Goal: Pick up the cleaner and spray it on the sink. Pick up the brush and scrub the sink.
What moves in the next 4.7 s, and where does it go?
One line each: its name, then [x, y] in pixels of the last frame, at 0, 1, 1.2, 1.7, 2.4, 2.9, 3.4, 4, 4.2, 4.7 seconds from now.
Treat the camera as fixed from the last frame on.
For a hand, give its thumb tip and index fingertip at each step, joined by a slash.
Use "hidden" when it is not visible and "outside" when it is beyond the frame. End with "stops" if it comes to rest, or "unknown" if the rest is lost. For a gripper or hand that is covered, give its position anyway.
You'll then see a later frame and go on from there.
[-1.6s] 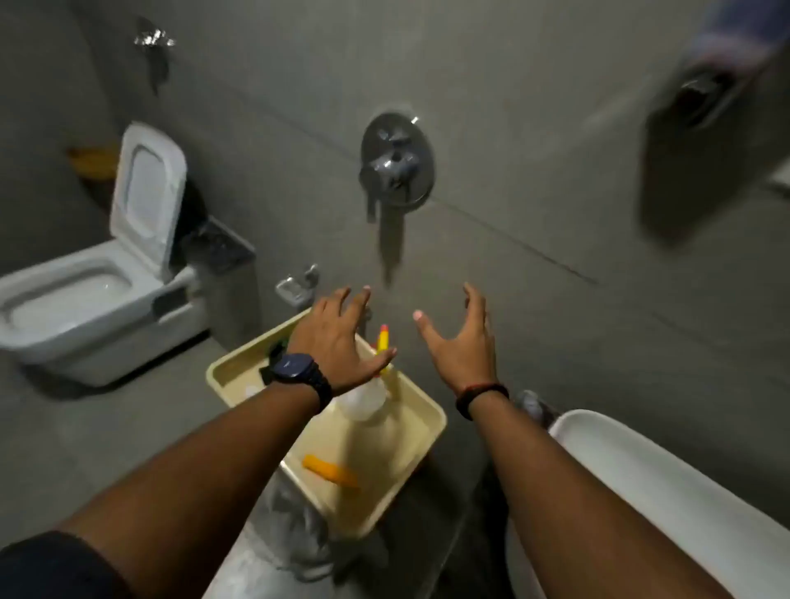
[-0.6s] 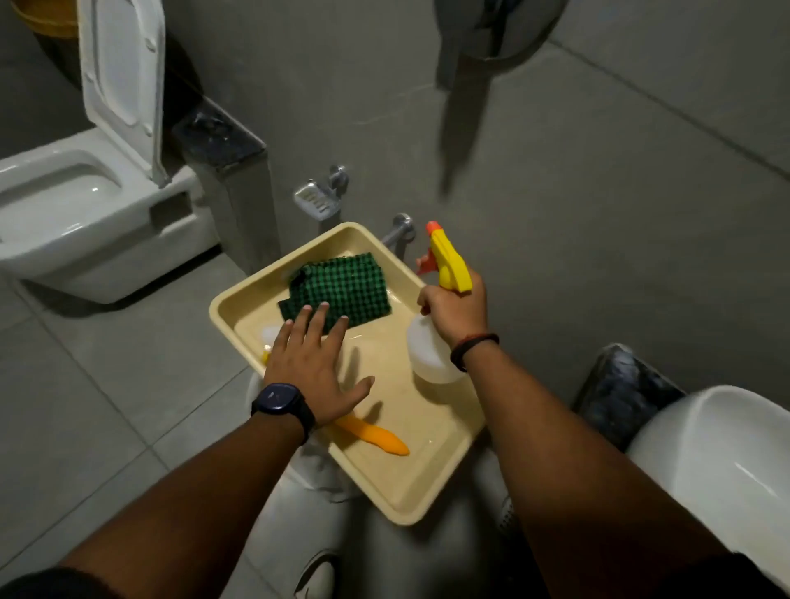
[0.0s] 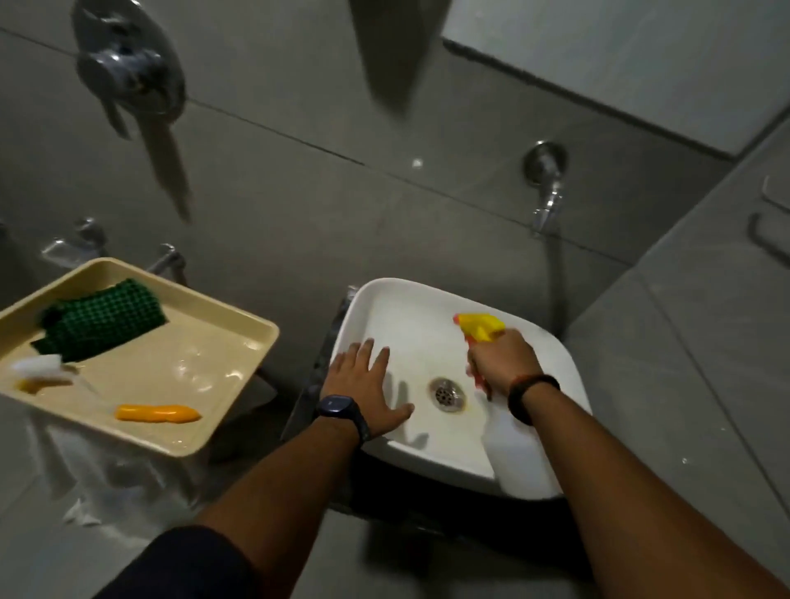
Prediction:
white spray bottle with yellow trigger head: [506, 420] [527, 465] [552, 481] [552, 496] [475, 410] [215, 307] [182, 315] [192, 320] stops
white scrub brush with orange handle: [114, 406] [114, 406] [114, 406] [114, 406] [114, 406] [114, 406] [114, 406] [114, 406] [111, 406] [131, 327]
left hand: [410, 402]/[385, 342] [406, 396]/[380, 338] [407, 397]/[380, 337] [407, 399]/[386, 342] [396, 394]/[368, 338] [145, 360]/[101, 331] [105, 364]/[45, 339] [106, 378]/[36, 346] [102, 381]/[34, 350] [119, 320]/[67, 298]
right hand: [471, 340]/[457, 338] [511, 386]/[496, 378] [527, 399]/[517, 392] [516, 415]/[494, 389] [461, 325]/[448, 316] [210, 256]/[199, 257] [170, 271]/[179, 262] [160, 363]/[175, 349] [153, 420]/[145, 402] [161, 349]/[173, 356]

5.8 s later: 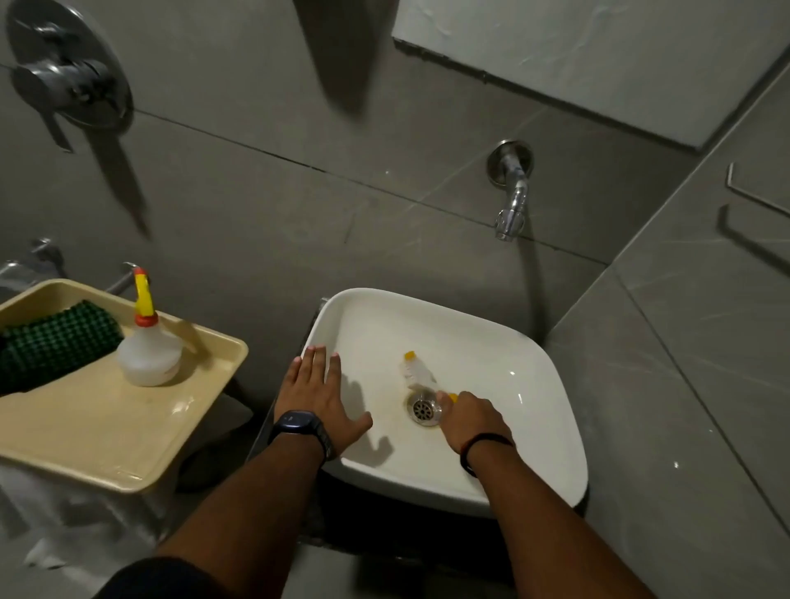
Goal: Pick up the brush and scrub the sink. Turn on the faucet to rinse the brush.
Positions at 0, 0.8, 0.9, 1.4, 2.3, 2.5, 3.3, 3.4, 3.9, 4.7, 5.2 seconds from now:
white scrub brush with orange handle: [442, 394] [432, 396] [393, 412] [417, 436] [408, 428] [463, 410] [450, 426] [439, 431] [553, 355] [526, 315] [529, 343]
left hand: [372, 406]/[334, 344] [371, 406]/[334, 344] [371, 407]/[333, 344] [374, 407]/[334, 345] [372, 407]/[333, 344] [371, 406]/[331, 343] [370, 407]/[331, 343] [369, 407]/[330, 344] [434, 312]/[406, 299] [501, 209]/[522, 232] [534, 208]/[522, 215]
right hand: [444, 387]/[456, 406] [428, 391]/[445, 408] [401, 403]/[416, 415] [424, 426]/[444, 436] [419, 415]/[435, 436] [455, 412]/[465, 419] [458, 427]/[468, 447] [438, 414]/[453, 430] [532, 359]/[540, 390] [530, 355]/[532, 362] [537, 367]/[545, 375]

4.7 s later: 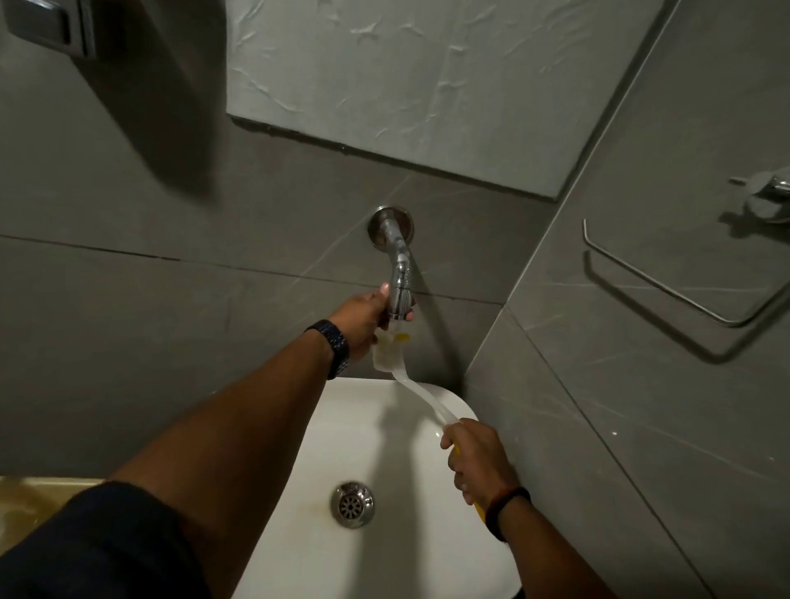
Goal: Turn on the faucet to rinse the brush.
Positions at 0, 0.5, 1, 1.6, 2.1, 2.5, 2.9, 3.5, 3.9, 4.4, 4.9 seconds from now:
white scrub brush with orange handle: [433, 404] [438, 437] [462, 448] [448, 445] [446, 445] [443, 451] [455, 438] [448, 445] [446, 450] [427, 465] [107, 526]
left hand: [388, 285]/[413, 305] [419, 285]/[409, 290] [417, 285]/[408, 292] [416, 286]/[409, 295] [417, 288]/[409, 294] [428, 291]/[401, 300] [428, 294]/[392, 290] [410, 334]/[366, 288] [404, 340]/[365, 289] [378, 363]/[343, 314] outside
right hand: [446, 440]/[450, 448] [455, 459]/[465, 462] [475, 459]/[480, 491] [459, 451]/[475, 486] [460, 468]/[474, 472] [451, 479]/[463, 464] [461, 469]/[474, 461] [454, 467]/[470, 469] [451, 474]/[467, 479] [433, 485]/[450, 488] [119, 564]/[143, 569]

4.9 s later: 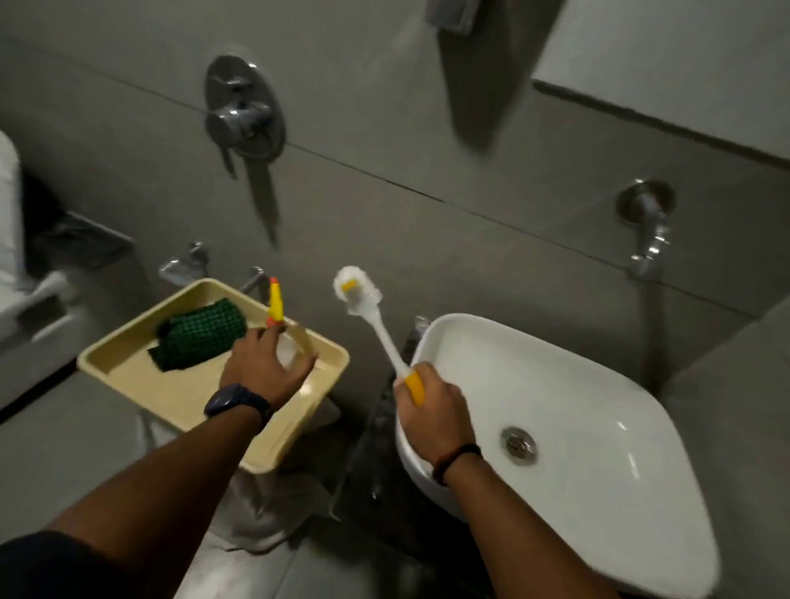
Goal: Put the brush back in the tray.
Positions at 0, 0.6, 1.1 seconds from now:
white scrub brush with orange handle: [395, 357] [205, 397] [200, 404]
left hand: [313, 353]/[282, 330] [171, 384]/[122, 352] [182, 367]/[145, 336]
right hand: [397, 382]/[409, 393] [217, 404]/[222, 398] [211, 407]/[221, 393]

